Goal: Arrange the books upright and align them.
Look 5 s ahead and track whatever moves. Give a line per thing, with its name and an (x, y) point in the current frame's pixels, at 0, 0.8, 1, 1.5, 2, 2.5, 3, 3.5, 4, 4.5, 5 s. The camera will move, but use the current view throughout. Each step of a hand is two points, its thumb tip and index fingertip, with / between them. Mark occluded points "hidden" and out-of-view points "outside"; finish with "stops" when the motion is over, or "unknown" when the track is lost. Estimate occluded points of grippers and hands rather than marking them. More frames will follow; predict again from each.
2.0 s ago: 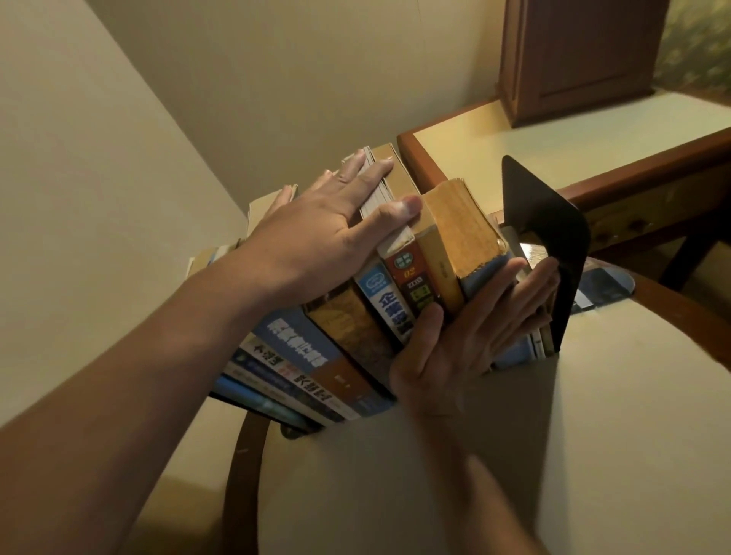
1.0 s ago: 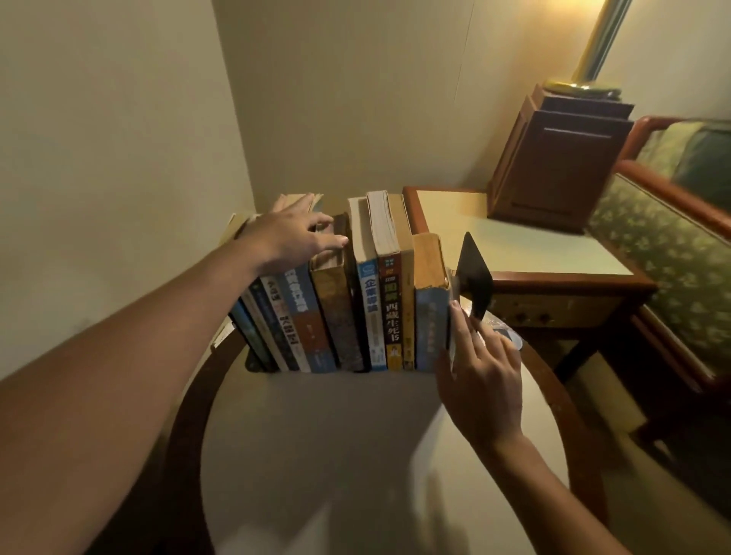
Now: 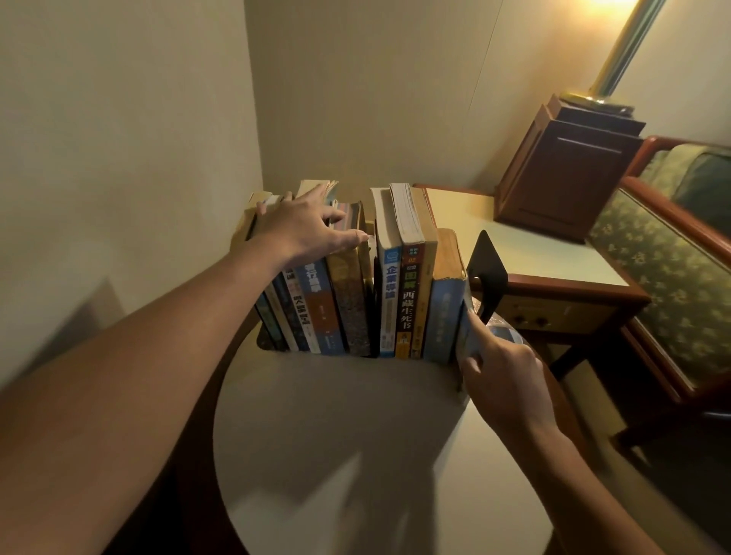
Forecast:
thin light blue booklet: (466, 334) (400, 300) (386, 291) (360, 291) (375, 278) (371, 298) (368, 305) stops
right hand: (469, 352)/(471, 299) (415, 340)/(429, 278) (394, 325)/(408, 269) (377, 348)/(377, 297) (386, 320)/(392, 270) (369, 312)/(372, 277) (371, 334)/(367, 272) (379, 341)/(390, 307) (368, 327)/(431, 298) (374, 322)/(430, 300) (412, 342)/(447, 312)

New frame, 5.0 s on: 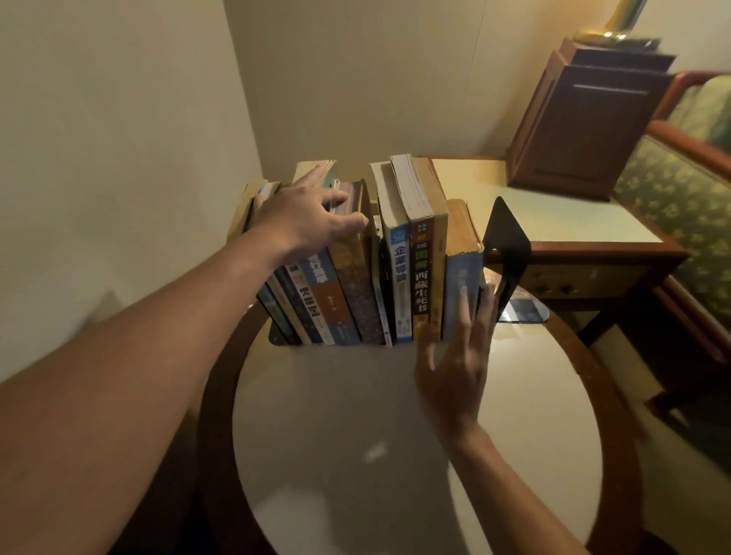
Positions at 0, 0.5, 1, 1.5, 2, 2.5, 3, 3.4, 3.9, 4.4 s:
thin dark green book: (483, 306) (488, 299) (490, 344) (390, 297) (380, 276) (386, 274) (390, 269) (392, 296) stops
bunch of books with white, black and blue spines: (428, 263) (428, 263) (428, 263) (428, 263) (428, 263) (428, 263) (428, 263) (450, 256) stops
left hand: (370, 216)/(349, 193) (361, 213)/(346, 193) (362, 213)/(346, 194) (362, 212)/(345, 192) (364, 211)/(346, 193) (369, 213)/(350, 192) (379, 216)/(361, 190) (390, 219)/(372, 188) stops
right hand: (430, 325)/(466, 291) (484, 309)/(494, 295) (498, 355)/(495, 304) (425, 339)/(428, 293) (380, 303)/(390, 262) (385, 300)/(377, 252) (383, 298)/(378, 262) (411, 312)/(478, 279) (389, 300)/(473, 276) (383, 301)/(470, 275)

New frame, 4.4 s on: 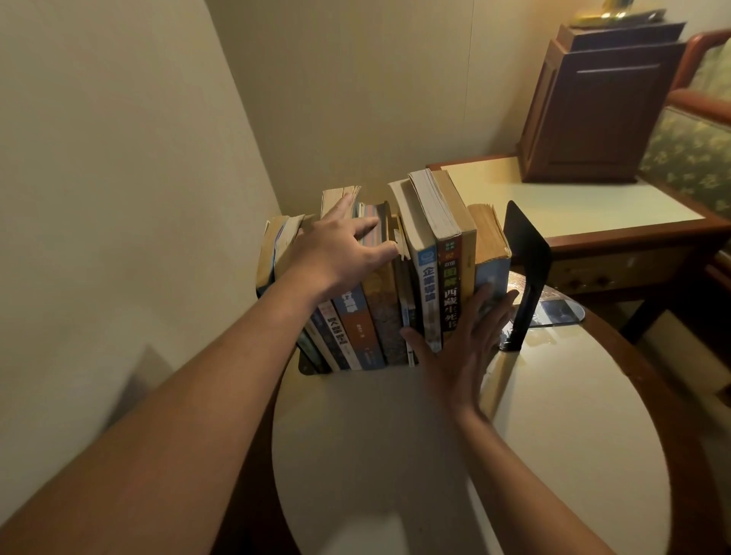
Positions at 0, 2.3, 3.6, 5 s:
bunch of books with blue-orange and brown spines: (340, 312) (344, 290) (326, 288) (328, 285)
bunch of books with white, black and blue spines: (457, 275) (455, 257) (440, 287) (440, 287)
left hand: (398, 240)/(378, 215) (444, 208)/(438, 176) (345, 272)/(271, 292) (357, 274)/(286, 295)
right hand: (403, 322)/(490, 286) (443, 300)/(501, 295) (273, 253)/(291, 230) (332, 225)/(334, 187)

